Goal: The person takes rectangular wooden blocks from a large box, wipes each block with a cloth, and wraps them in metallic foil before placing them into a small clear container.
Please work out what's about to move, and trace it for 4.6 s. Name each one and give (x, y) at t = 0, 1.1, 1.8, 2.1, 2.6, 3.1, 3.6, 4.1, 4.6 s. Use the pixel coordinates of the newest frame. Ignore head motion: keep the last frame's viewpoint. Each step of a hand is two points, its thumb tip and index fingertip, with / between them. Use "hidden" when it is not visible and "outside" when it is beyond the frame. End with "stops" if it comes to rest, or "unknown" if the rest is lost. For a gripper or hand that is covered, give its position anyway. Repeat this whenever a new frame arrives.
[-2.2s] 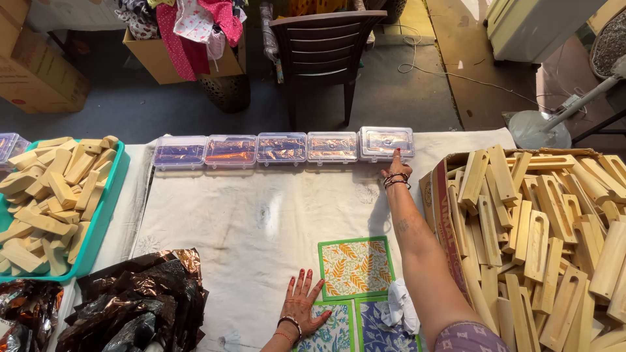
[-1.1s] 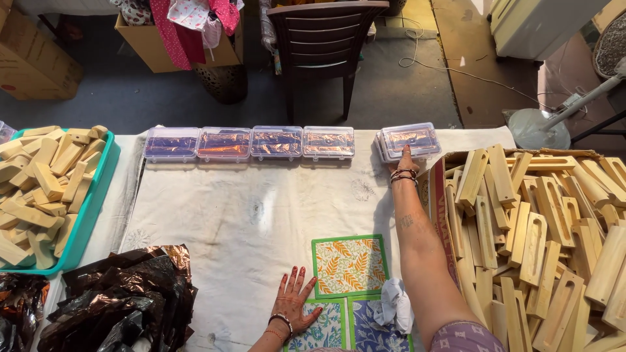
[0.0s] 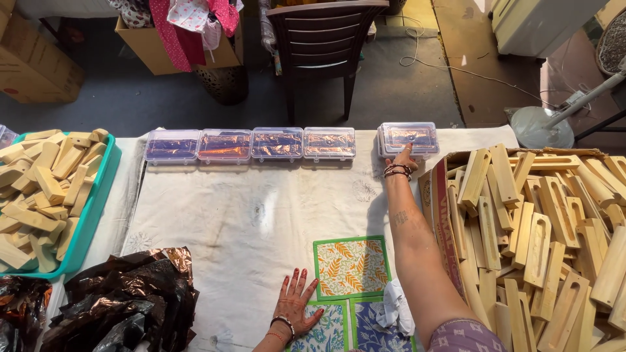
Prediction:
clear plastic container: (329, 143) (354, 142) (357, 138) stops
clear plastic container: (277, 143) (277, 143) (277, 143) (277, 143) (280, 136) (306, 135) (312, 137) stops
clear plastic container with orange foil: (225, 145) (225, 145) (225, 145) (225, 145) (225, 145) (225, 145) (233, 142) (241, 138) (248, 137)
left hand: (323, 310)/(317, 277) (325, 309)/(319, 277) (310, 240)/(308, 233) (282, 160)/(278, 163) (283, 147)/(270, 150) (308, 150)/(289, 154) (242, 149)/(236, 163) (258, 150)/(235, 157) (268, 150)/(245, 154)
right hand: (412, 141)/(408, 157) (380, 151)/(381, 156) (327, 265)/(330, 237) (329, 264)/(333, 236) (330, 262)/(332, 236) stops

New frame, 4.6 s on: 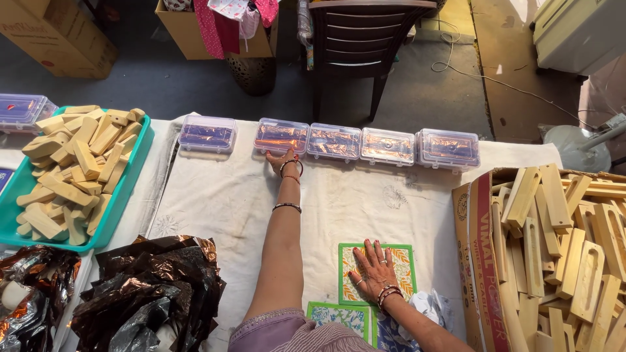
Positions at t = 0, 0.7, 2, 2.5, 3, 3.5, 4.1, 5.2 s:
clear plastic container with orange foil: (281, 137) (237, 155) stops
clear plastic container: (207, 134) (207, 133) (184, 155) stops
left hand: (293, 150)/(268, 151) (220, 143)/(209, 156) (279, 158)/(268, 155) (339, 296)/(326, 266) unknown
right hand: (351, 273)/(355, 248) (350, 275)/(355, 248) (355, 270)/(360, 245) (369, 284)/(375, 257) (391, 293)/(396, 269) (414, 323)/(416, 301) (486, 302)/(490, 291) (448, 234)/(476, 225)

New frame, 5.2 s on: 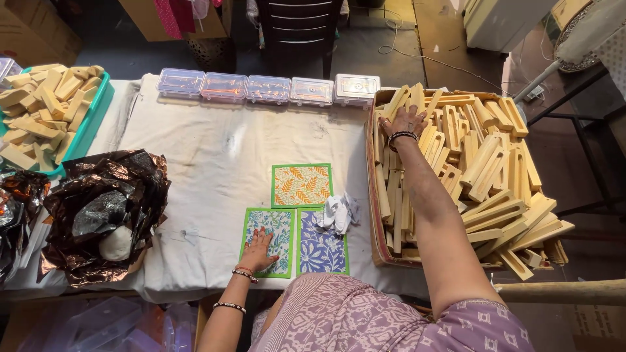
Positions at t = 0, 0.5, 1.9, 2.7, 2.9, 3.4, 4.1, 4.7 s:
white wiping cloth: (336, 213) (336, 213) (336, 207) (293, 149) (267, 171) (283, 153) (239, 179) (234, 182)
slotted wooden block: hidden (397, 99) (281, 204) (271, 184) (261, 176) (267, 177) (276, 168) (275, 177)
slotted wooden block: hidden (392, 108) (158, 217) stops
left hand: (279, 258)/(271, 232) (278, 259)/(270, 232) (253, 209)/(259, 200) (262, 186)/(272, 190) (248, 177)/(264, 179) (254, 178)/(265, 187) (262, 202)/(263, 190) (255, 192)/(264, 198)
right hand: (380, 120)/(401, 113) (403, 111)/(410, 115) (328, 211)/(327, 204) (293, 142)/(297, 140) (267, 165)/(273, 157) (280, 145)/(287, 138) (244, 184)/(247, 173) (240, 193)/(238, 185)

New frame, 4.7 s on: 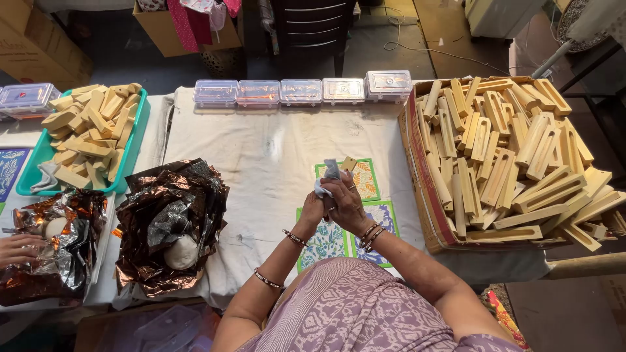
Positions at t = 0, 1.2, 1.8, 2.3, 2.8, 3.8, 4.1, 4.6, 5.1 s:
white wiping cloth: (327, 179) (339, 200) (372, 168) (354, 160) (334, 177) (360, 169) (331, 196) (357, 182) (364, 174)
slotted wooden block: (340, 174) (322, 166) (349, 192) (343, 190) (325, 194) (339, 200) (339, 174) (337, 193) (336, 189)
left hand: (324, 190)/(331, 196) (328, 184)/(322, 172) (346, 208)/(340, 196) (345, 221)/(347, 193) (333, 197)/(323, 190) (331, 198)/(345, 201) (329, 191)/(338, 189) (337, 194)/(343, 193) (330, 194)/(333, 205)
right hand: (327, 189)/(326, 182) (331, 196)/(331, 188) (361, 177)/(359, 171) (348, 159)/(353, 159) (334, 190)/(333, 181) (353, 167)/(363, 167) (327, 198)/(330, 190) (358, 181)/(362, 176) (359, 162)/(363, 163)

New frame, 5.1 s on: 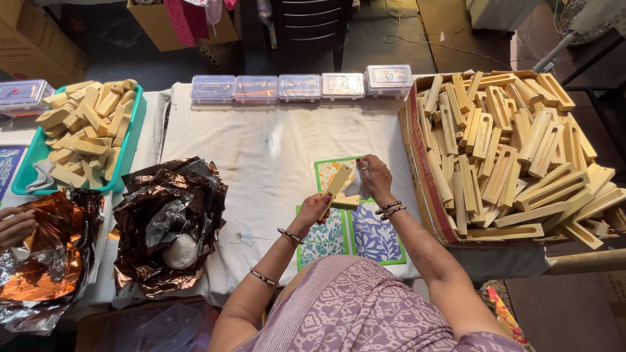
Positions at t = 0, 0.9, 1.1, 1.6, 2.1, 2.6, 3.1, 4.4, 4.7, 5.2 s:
white wiping cloth: (363, 172) (357, 178) (336, 163) (360, 169) (370, 163) (366, 194) (334, 183) (341, 206) (379, 197) (359, 184)
slotted wooden block: (335, 188) (282, 200) stops
slotted wooden block: (345, 200) (330, 185) (343, 162) (335, 175) (343, 177) (328, 178) (353, 162) (328, 162) (338, 183) (341, 189)
left hand: (329, 193)/(331, 204) (319, 176)/(331, 188) (310, 164)/(339, 165) (326, 169)/(339, 169) (340, 177)/(346, 185) (319, 172)/(318, 165) (318, 174)/(331, 188) (326, 173)/(331, 166) (310, 171)/(311, 169) (327, 178)/(343, 194)
right hand: (358, 161)/(362, 161) (349, 175)/(351, 162) (329, 179)/(333, 164) (366, 148)/(365, 145) (374, 137)/(367, 145) (355, 177)/(354, 175) (329, 174)/(336, 162) (337, 184)/(338, 171) (363, 180)/(359, 174) (356, 167)/(359, 161)

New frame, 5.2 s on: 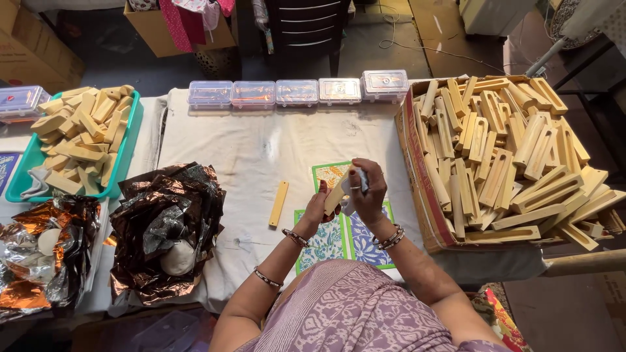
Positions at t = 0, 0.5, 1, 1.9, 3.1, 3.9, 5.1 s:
white wiping cloth: (356, 188) (370, 160) (372, 158) (354, 181) (387, 149) (347, 190) (385, 191)
slotted wooden block: (337, 193) (342, 183) (350, 177) (343, 200) (358, 191) (334, 197) (355, 195)
left hand: (324, 182)/(340, 198) (329, 183)/(337, 197) (342, 193)/(338, 184) (352, 214)/(352, 192) (344, 190)/(348, 208) (323, 181)/(338, 187) (337, 194)/(347, 194)
right hand: (353, 170)/(355, 164) (380, 137)/(378, 137) (373, 136)/(374, 136) (344, 176)/(343, 174) (388, 133)/(382, 143) (341, 180)/(345, 174) (370, 176)/(372, 174)

